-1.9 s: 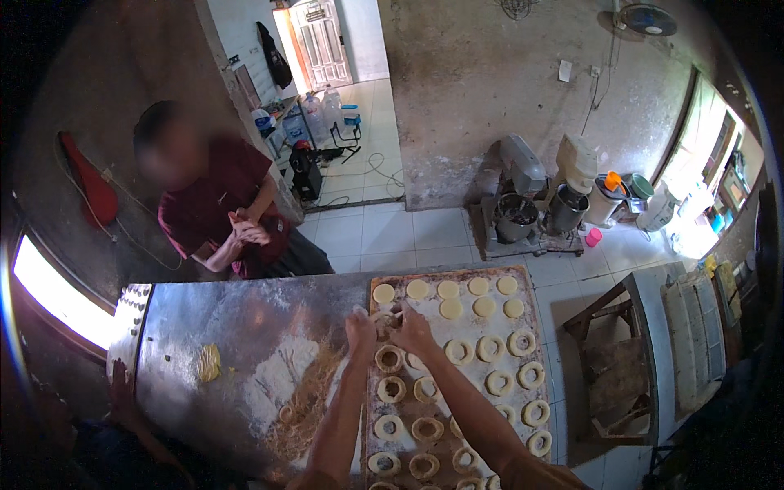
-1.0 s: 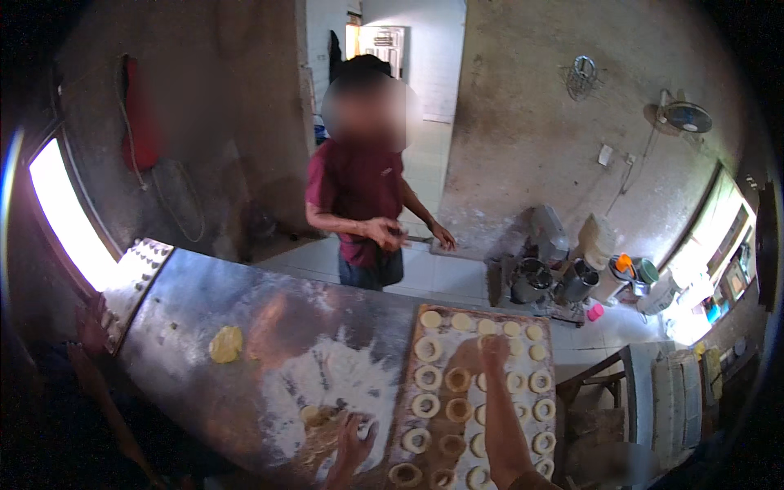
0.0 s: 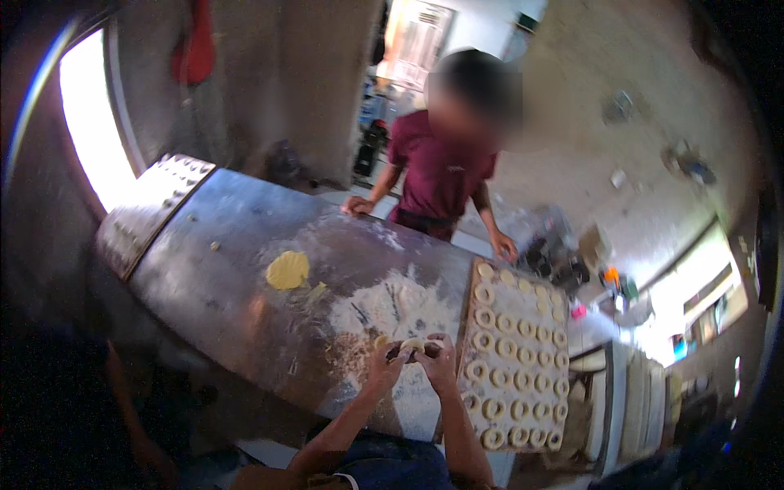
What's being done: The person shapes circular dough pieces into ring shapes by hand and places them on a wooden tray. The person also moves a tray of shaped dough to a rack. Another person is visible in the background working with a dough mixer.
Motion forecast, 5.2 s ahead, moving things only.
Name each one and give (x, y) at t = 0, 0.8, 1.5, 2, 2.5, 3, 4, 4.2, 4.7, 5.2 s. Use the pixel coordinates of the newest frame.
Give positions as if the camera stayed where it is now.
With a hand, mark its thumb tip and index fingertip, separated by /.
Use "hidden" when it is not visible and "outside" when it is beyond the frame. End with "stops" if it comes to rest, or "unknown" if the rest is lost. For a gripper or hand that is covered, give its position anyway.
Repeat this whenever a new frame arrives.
pale dough piece: (413, 347) (449, 350) (482, 329) (497, 317) (507, 299) stops
pale dough piece: (544, 306) (544, 306) (544, 306) (544, 306) (537, 308) (498, 318) (412, 357) (409, 360) (424, 361) (461, 357)
left hand: (406, 351)/(406, 345) (435, 338)/(433, 328) (468, 311)/(476, 316) (479, 300)/(479, 300) (492, 301)/(488, 289) (420, 332)/(417, 328) (404, 359)/(402, 341) (401, 363)/(401, 343) (405, 346)/(412, 353) (447, 338)/(453, 348)
right hand: (416, 352)/(428, 338) (468, 335)/(449, 351) (492, 321)/(480, 335) (510, 306)/(503, 313) (527, 312)/(538, 302) (493, 321)/(496, 314) (412, 366)/(413, 350) (421, 350)/(414, 346) (441, 344)/(418, 358) (478, 342)/(464, 354)

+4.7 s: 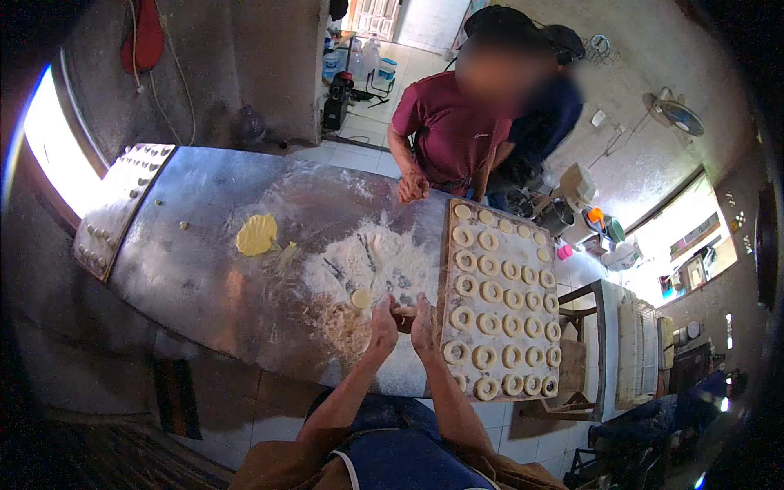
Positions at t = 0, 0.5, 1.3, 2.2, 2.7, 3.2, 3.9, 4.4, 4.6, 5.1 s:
pale dough piece: (405, 312) (444, 305) (506, 257) (510, 246) stops
pale dough piece: (544, 255) (544, 255) (544, 255) (528, 259) (399, 293) (390, 311) (391, 317) (416, 309) (448, 303) (510, 296)
left hand: (384, 299)/(392, 305) (427, 285)/(435, 295) (490, 240)/(490, 247) (471, 283)/(462, 273) (386, 326)/(382, 323) (385, 312)/(387, 308) (371, 301)/(375, 297) (397, 291)/(406, 304) (436, 286)/(440, 292) (502, 278)/(499, 277)
right hand: (421, 293)/(399, 310) (461, 288)/(447, 301) (519, 249)/(516, 253) (520, 264)/(524, 258) (403, 292)/(408, 282) (392, 315)/(400, 293) (416, 296)/(399, 306) (428, 291)/(420, 311) (457, 287)/(447, 305) (507, 292)/(504, 286)

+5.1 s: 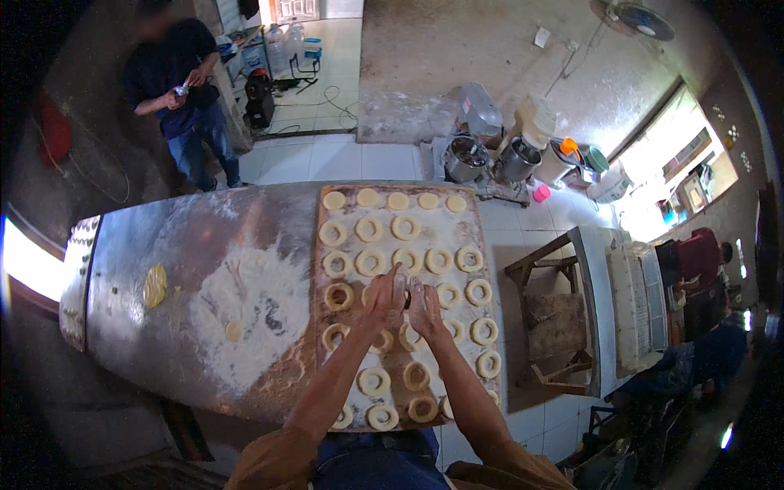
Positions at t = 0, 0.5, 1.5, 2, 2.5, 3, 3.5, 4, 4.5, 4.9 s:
pale dough piece: (407, 298) (442, 226) stops
pale dough piece: (456, 203) (456, 203) (453, 236) (278, 336) (256, 349) (274, 358) (322, 327) (387, 292) (459, 253) (464, 242)
pale dough piece: (428, 201) (428, 201) (430, 208) (243, 360) stops
left hand: (398, 274)/(399, 270) (420, 211)/(416, 214) (426, 218)/(422, 201) (249, 357)/(237, 351) (254, 351)/(253, 343) (259, 351)/(260, 339) (298, 321)/(313, 319) (373, 271)/(377, 273) (448, 232)/(450, 235) (456, 214)/(446, 210)
right hand: (409, 289)/(406, 281) (443, 227)/(450, 220) (452, 240)/(453, 230) (283, 334)/(285, 324) (264, 352)/(270, 331) (280, 328)/(275, 345) (333, 307)/(324, 331) (403, 268)/(390, 289) (477, 235)/(459, 251) (476, 234)/(486, 228)

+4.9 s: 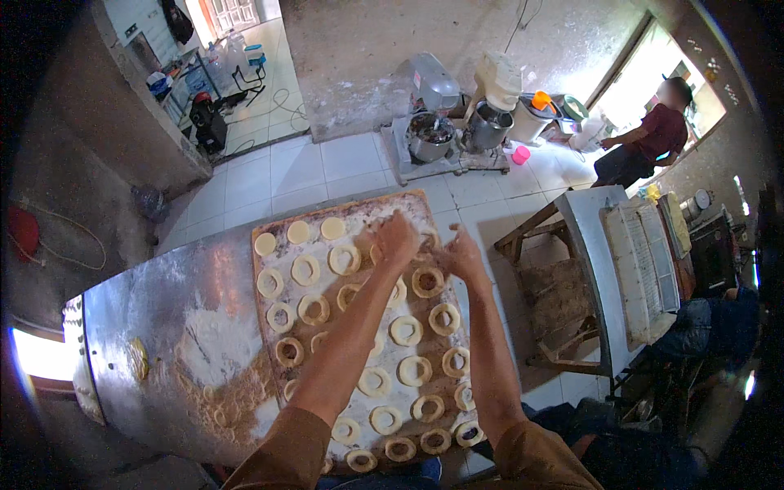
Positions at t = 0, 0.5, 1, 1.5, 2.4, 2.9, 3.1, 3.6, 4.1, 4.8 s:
pale dough piece: (417, 263) (422, 245) stops
pale dough piece: (333, 228) (333, 228) (303, 255) (221, 359) (228, 380) (267, 354) (301, 330) (362, 273) (410, 208) (410, 205)
pale dough piece: (299, 232) (298, 230) (267, 302) (194, 383) stops
left hand: (408, 222)/(397, 219) (319, 226)/(312, 216) (276, 308)/(263, 296) (202, 376)/(191, 373) (220, 379)/(217, 370) (241, 346)/(260, 342) (279, 320)/(287, 308) (348, 250)/(356, 254) (390, 190)/(399, 199) (403, 200)/(395, 185)
right hand: (434, 245)/(447, 233) (387, 232)/(393, 215) (303, 250)/(304, 241) (231, 353)/(229, 344) (237, 347)/(236, 363) (283, 329)/(283, 329) (303, 310)/(305, 322) (367, 245)/(366, 267) (419, 188)/(402, 204) (427, 217)/(433, 206)

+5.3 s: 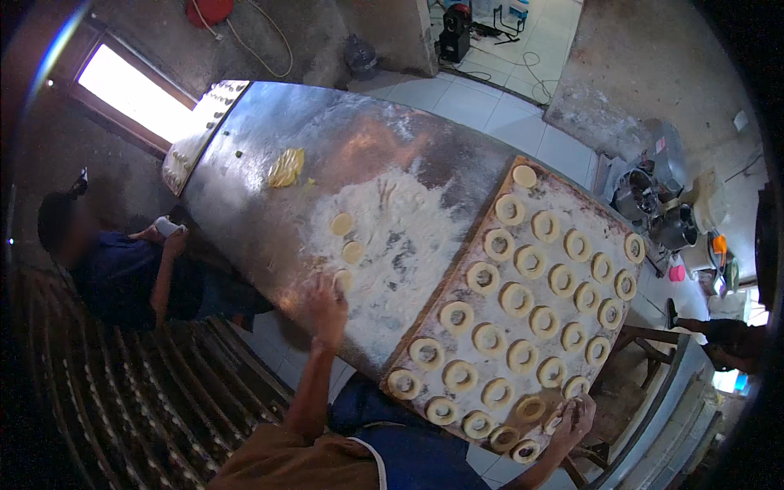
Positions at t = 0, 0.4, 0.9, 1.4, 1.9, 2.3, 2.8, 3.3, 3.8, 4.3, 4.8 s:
pale dough piece: (342, 281) (366, 291) (351, 300) (347, 302) (406, 312) (461, 315) (558, 281) (619, 227) (614, 230) stops
pale dough piece: (353, 252) (353, 252) (353, 252) (353, 252) (353, 252) (353, 252) (353, 252) (353, 252) (353, 252) (353, 252) (376, 286)
left hand: (344, 285)/(338, 276) (361, 295)/(358, 282) (343, 303)/(349, 295) (340, 305)/(340, 278) (390, 283)/(399, 302) (447, 306)/(452, 302) (560, 264)/(556, 263) (604, 205)/(599, 207) (605, 228)/(601, 203) (346, 259)/(341, 244) (357, 293)/(363, 282)
right hand: (574, 400)/(577, 397) (404, 312)/(410, 297) (352, 305)/(373, 287) (368, 294)/(370, 284) (428, 299)/(412, 308) (484, 300)/(464, 313) (558, 276)/(547, 293) (619, 228)/(629, 228) (600, 312)/(620, 289) (541, 376)/(546, 369) (367, 297)/(374, 281)

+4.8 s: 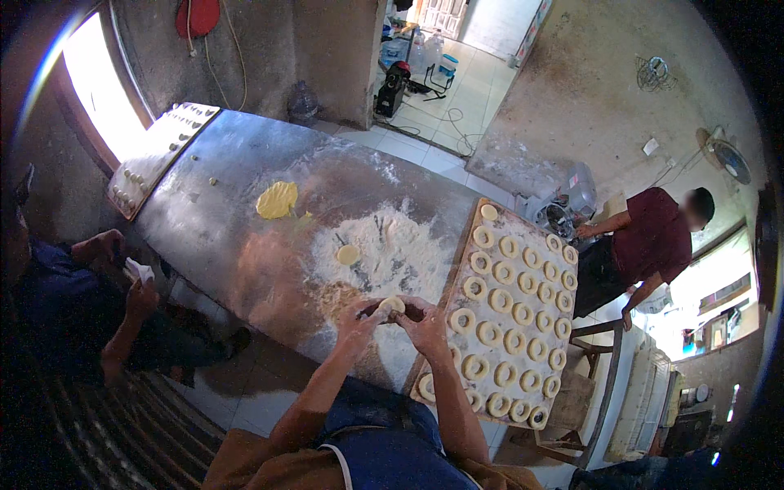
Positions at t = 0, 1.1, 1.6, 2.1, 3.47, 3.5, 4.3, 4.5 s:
pale dough piece: (391, 306) (423, 318) (480, 314) (527, 265) (536, 235) stops
pale dough piece: (490, 212) (490, 212) (490, 212) (490, 212) (476, 255) (469, 265) (388, 311) (398, 316)
left hand: (385, 311)/(386, 302) (412, 303)/(411, 313) (471, 290)/(476, 300) (527, 247)/(525, 260) (468, 254)/(450, 237) (459, 266)/(441, 251) (385, 313)/(383, 302) (390, 317)/(390, 297)
right hand: (394, 313)/(395, 299) (433, 303)/(418, 326) (496, 301)/(474, 314) (545, 253)/(533, 268) (489, 268)/(490, 260) (478, 268)/(477, 260) (394, 316)/(405, 297) (399, 322)/(401, 302)

